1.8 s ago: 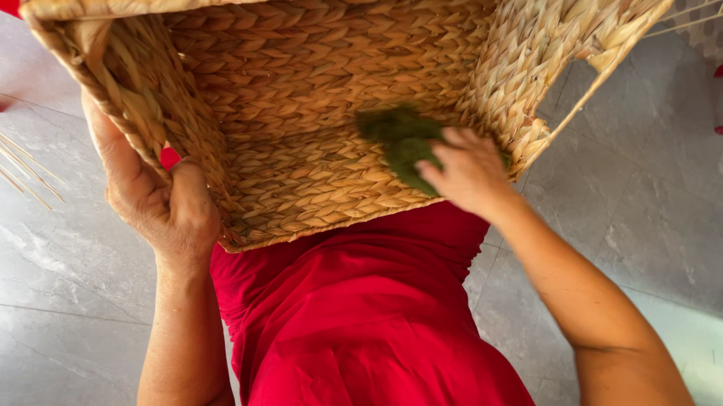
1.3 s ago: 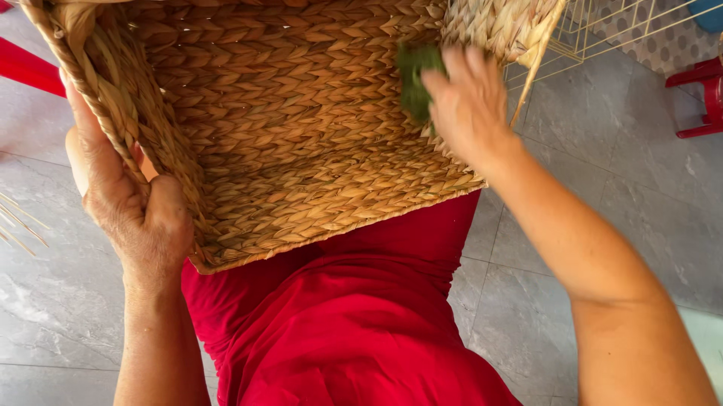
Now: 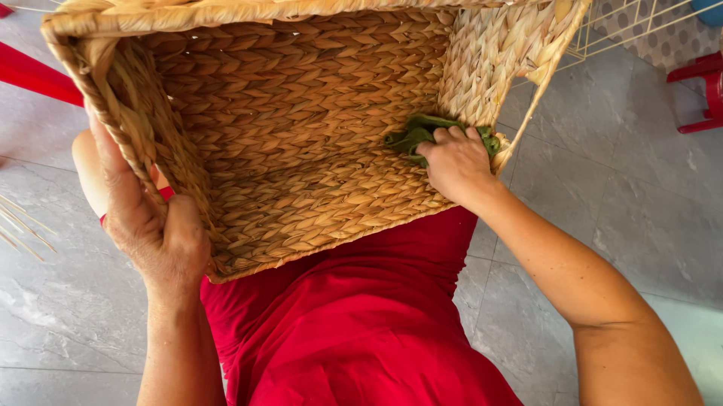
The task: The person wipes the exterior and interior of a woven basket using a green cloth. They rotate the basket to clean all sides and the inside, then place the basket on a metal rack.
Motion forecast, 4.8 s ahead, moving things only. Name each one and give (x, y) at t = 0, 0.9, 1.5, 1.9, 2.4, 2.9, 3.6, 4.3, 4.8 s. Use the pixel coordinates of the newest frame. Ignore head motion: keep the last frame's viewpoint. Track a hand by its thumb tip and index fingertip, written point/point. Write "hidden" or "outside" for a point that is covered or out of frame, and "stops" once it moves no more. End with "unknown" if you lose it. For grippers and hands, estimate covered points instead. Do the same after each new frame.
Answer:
woven basket with cut-out handles: (311, 124) (320, 128) (323, 124) (338, 122) (327, 127) (328, 122) (328, 123) (330, 126) (342, 127)
green cloth: (427, 135) (409, 50) (267, 81) (397, 41) (268, 97) (368, 102) (406, 130) (294, 79) (339, 58)
left hand: (171, 204)/(107, 123) (171, 192)/(107, 122) (171, 201)/(102, 120) (179, 201)/(122, 123) (176, 199)/(106, 129) (176, 203)/(113, 124) (176, 203)/(105, 127) (179, 213)/(116, 123) (183, 203)/(125, 130)
right hand: (434, 163)/(421, 150) (414, 79)/(422, 31) (306, 99)/(291, 53) (365, 75)/(382, 31) (295, 152)/(256, 135) (348, 144)/(347, 106) (422, 148)/(403, 126) (307, 100)/(284, 61) (297, 87)/(303, 42)

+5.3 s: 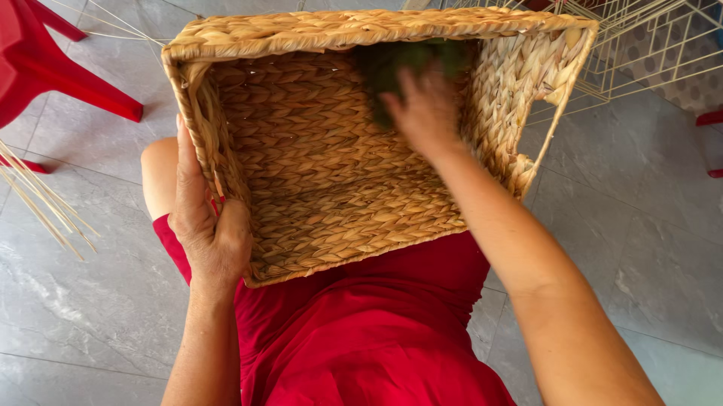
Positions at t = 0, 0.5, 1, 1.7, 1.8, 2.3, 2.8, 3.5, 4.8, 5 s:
woven basket with cut-out handles: (364, 141) (374, 139) (374, 139) (377, 137) (376, 138) (382, 137) (379, 138) (375, 143) (382, 135) (375, 141)
green cloth: (404, 73) (311, 99) (447, 107) (282, 178) (321, 170) (356, 149) (391, 98) (291, 102) (447, 116) (402, 147)
right hand: (382, 98)/(400, 67) (302, 157)/(284, 130) (431, 135)/(437, 99) (292, 210)/(278, 182) (339, 198)/(327, 171) (353, 173)/(351, 143) (404, 129)/(404, 89) (299, 125)/(281, 81) (441, 149)/(440, 109) (386, 168)/(408, 124)

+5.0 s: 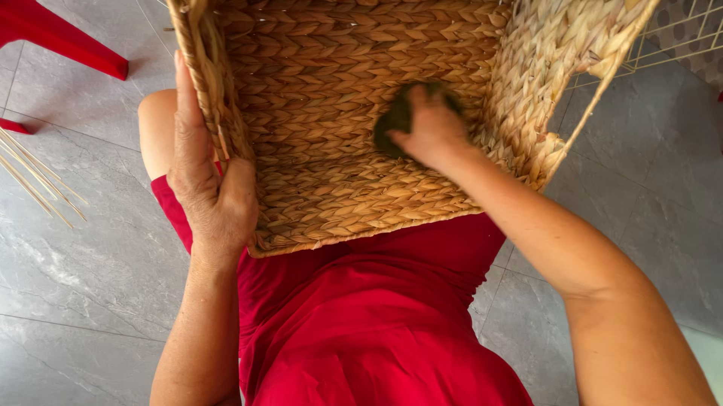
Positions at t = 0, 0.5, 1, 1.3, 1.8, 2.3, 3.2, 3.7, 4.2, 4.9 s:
woven basket with cut-out handles: (384, 99) (378, 102) (379, 106) (377, 111) (331, 109) (318, 122) (349, 104) (361, 100) (379, 92) (357, 79)
green cloth: (411, 115) (339, 151) (422, 142) (332, 106) (354, 113) stops
metal scissors with dark loop handles: hidden hidden hidden hidden hidden outside (476, 53) (477, 169) (463, 162) (469, 161)
left hand: (232, 152)/(186, 73) (221, 169)/(172, 90) (224, 168)/(178, 83) (223, 163)/(175, 91) (195, 201)/(124, 145) (195, 203)/(113, 152) (189, 194)/(110, 148) (205, 183)/(100, 127) (315, 112)/(326, 70) (396, 137)/(392, 132)
right hand: (393, 138)/(417, 91) (350, 174)/(331, 142) (431, 146)/(418, 131) (330, 128)/(325, 89) (584, 72)/(554, 72) outside (494, 4)/outside (495, 203)/(486, 155) (479, 189)/(476, 150) (484, 190)/(484, 153)

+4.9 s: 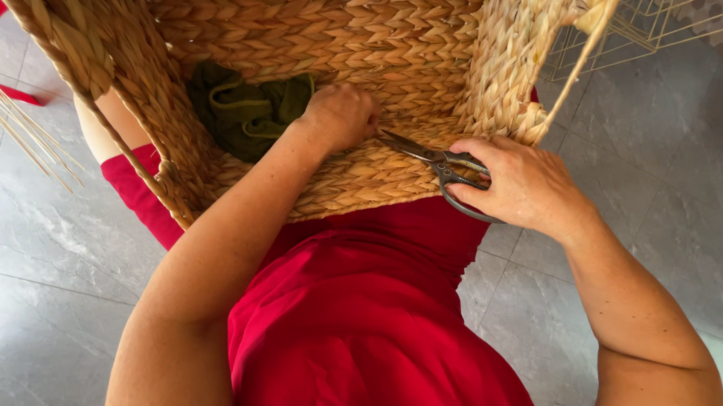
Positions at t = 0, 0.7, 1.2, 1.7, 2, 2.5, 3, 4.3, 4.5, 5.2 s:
woven basket with cut-out handles: (322, 73) (322, 74) (321, 71) (327, 74) (314, 85) (305, 85) (302, 77) (303, 91) stops
metal scissors with dark loop handles: (438, 161) (430, 159) (426, 157) (429, 168) (470, 181) (503, 149) (508, 140) stops
left hand: (370, 134)/(367, 129) (378, 123)/(376, 119) (377, 126)/(377, 121) (377, 120)/(375, 106) (376, 102)/(360, 90) (395, 197)/(419, 186) (337, 146)/(353, 117) (444, 109)/(441, 102) (444, 113)/(440, 105) (441, 110)/(430, 110)
right hand: (452, 193)/(456, 153) (435, 176)/(436, 147) (433, 175)/(435, 148) (438, 186)/(438, 154) (488, 202)/(483, 164) (515, 167)/(510, 142) (513, 162)/(512, 134) (511, 167)/(508, 139) stops

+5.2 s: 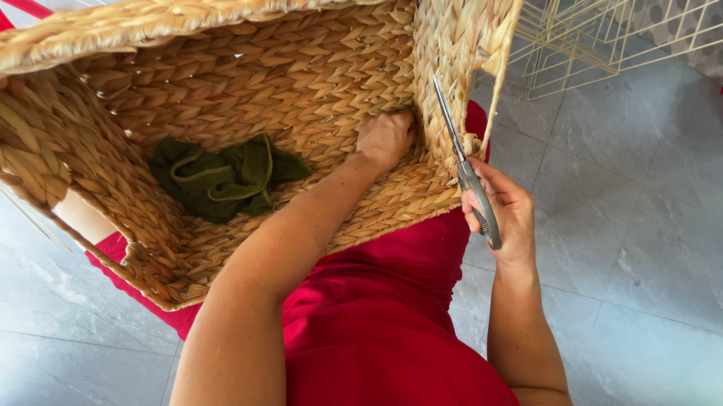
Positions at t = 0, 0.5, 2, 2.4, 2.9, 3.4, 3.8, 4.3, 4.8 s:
woven basket with cut-out handles: (265, 130) (272, 131) (323, 158) (315, 158) (299, 141) (260, 151) (208, 112) (278, 9) outside
green cloth: (224, 176) (224, 176) (224, 176) (224, 176) (216, 190) (263, 211) (513, 179) (460, 237) (692, 133)
metal scissors with dark loop handles: (464, 168) (460, 174) outside outside stops
left hand: (409, 135)/(400, 135) (253, 152)/(239, 124) (158, 227)/(130, 195) (146, 220)/(109, 184) (145, 214)/(121, 185) (151, 228)/(124, 195) (125, 222)/(82, 188) (89, 85)/outside outside
right hand: (471, 191)/(467, 164) (475, 192)/(465, 167) outside (327, 110)/(308, 90) (273, 217)/(230, 178) (273, 217)/(254, 181) (547, 189)/(523, 156) (473, 235)/(452, 189) (578, 149)/(638, 88)

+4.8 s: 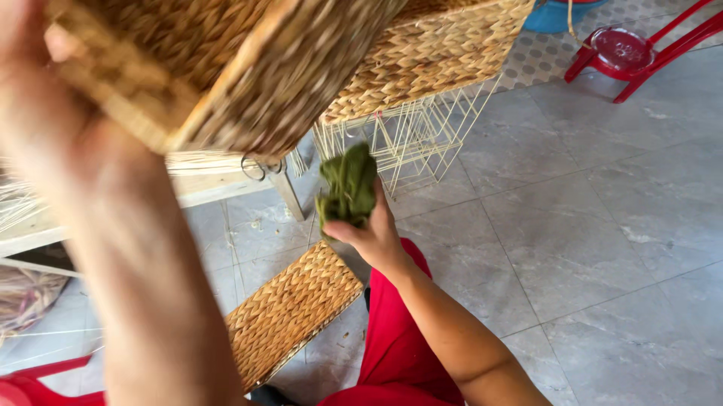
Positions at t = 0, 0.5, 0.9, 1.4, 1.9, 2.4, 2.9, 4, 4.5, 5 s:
woven basket with cut-out handles: (215, 56) outside outside (433, 11) hidden hidden hidden hidden hidden (517, 18)
green cloth: (348, 187) outside (497, 3) (500, 28) (427, 167) (236, 182) (199, 113) (260, 159) (273, 170) (302, 183)
metal scissors with dark loop handles: (261, 167) (261, 167) (261, 167) (261, 167) (261, 167) (261, 167) (261, 167) (262, 135) (270, 147) (304, 145)
rectangular woven basket: (288, 310) (288, 310) (288, 310) (288, 310) (288, 310) (260, 285) (250, 281) (284, 315) (233, 274) (123, 320)
left hand: (184, 88)/(160, 56) outside outside (373, 18)/outside (253, 271)/(244, 262) (289, 292)/(269, 277) (276, 301)/(263, 286) (316, 341)/(325, 353) (274, 304)/(280, 300) (196, 378)/(200, 362)
right hand: (328, 223)/(352, 167) outside outside outside (448, 153)/(449, 140) (259, 181)/(257, 168) (219, 96)/(227, 96) (272, 166)/(285, 148) (281, 177)/(297, 172) (313, 166)/(315, 169)

